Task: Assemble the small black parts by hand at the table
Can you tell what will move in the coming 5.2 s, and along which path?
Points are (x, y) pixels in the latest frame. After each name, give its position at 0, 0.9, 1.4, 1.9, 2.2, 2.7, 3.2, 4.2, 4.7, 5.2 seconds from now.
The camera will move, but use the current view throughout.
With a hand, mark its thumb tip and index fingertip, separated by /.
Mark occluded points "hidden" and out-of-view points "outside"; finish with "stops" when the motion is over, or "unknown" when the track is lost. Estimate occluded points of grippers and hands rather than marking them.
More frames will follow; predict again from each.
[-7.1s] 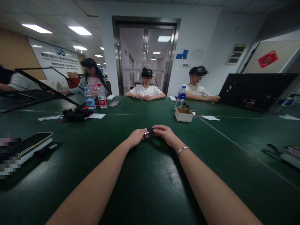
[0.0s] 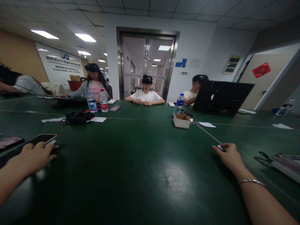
small black part with metal end: (221, 148) hidden hidden hidden hidden hidden hidden (234, 160) stops
small black plastic shell: hidden hidden (206, 149) (199, 138) (202, 140) hidden hidden (217, 153) stops
small metal-tipped insert: hidden hidden (141, 140) (143, 139) (142, 138) (141, 138) (142, 138) (138, 130) (141, 133) (142, 134)
left hand: (54, 157)/(52, 147) (120, 137)/(118, 136) (146, 141)/(143, 141) (147, 142)/(144, 141) (146, 141)/(144, 141) (147, 141)/(144, 141) (146, 141)/(144, 141) (135, 125)/(140, 129) (141, 129)/(141, 131) (142, 130)/(142, 132)
right hand: (213, 145)/(221, 146) (217, 143)/(217, 150) (217, 144)/(218, 149) (199, 137)/(200, 133) (200, 140)/(199, 139) (211, 145)/(213, 150) (216, 142)/(216, 145) (138, 137)/(138, 134) (141, 137)/(141, 137) (143, 136)/(144, 135)

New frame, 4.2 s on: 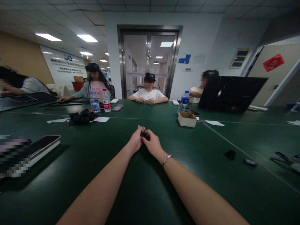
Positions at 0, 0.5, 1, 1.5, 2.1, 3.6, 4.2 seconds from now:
left hand: (139, 125)/(145, 129) (145, 129)/(146, 131) (146, 130)/(146, 131) (148, 133)/(147, 132) (147, 132)/(146, 132) (146, 130)/(145, 136) (146, 130)/(144, 137)
right hand: (142, 138)/(142, 134) (145, 137)/(146, 137) (147, 136)/(148, 135) (150, 136)/(148, 132) (150, 135)/(150, 130) stops

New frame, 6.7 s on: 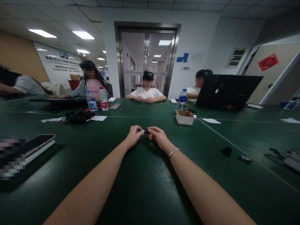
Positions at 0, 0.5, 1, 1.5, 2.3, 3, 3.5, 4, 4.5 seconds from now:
left hand: (143, 130)/(142, 132) (143, 128)/(143, 135) (144, 129)/(143, 135) (144, 130)/(143, 135) (143, 129)/(143, 135) (144, 128)/(143, 135) (143, 127)/(143, 136) (142, 126)/(143, 135) (143, 125)/(146, 126)

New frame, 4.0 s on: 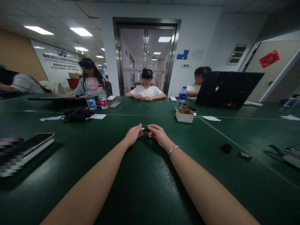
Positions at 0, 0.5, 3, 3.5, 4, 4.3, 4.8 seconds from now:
small black plastic shell: (226, 148) (226, 148) (159, 133) (149, 133) (150, 134) (152, 133) (157, 128)
left hand: (142, 124)/(143, 133) (142, 123)/(145, 124) (63, 142)/(64, 142) unknown
right hand: (147, 128)/(147, 127) (147, 127)/(146, 128) (157, 136)/(157, 133) (146, 137)/(146, 133) (146, 137)/(146, 134) (146, 135)/(147, 133) (153, 127)/(154, 127)

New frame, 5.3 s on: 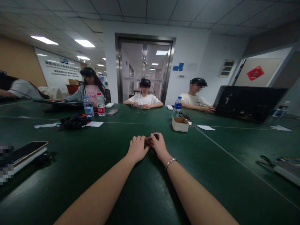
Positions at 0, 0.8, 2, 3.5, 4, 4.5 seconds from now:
small black plastic shell: (155, 137) (149, 140) (145, 141) stops
left hand: (149, 147)/(146, 141) (145, 143)/(142, 140) (142, 138)/(142, 143) stops
right hand: (150, 134)/(153, 135) (146, 143)/(148, 138) (146, 143)/(145, 136) (146, 138)/(146, 136) stops

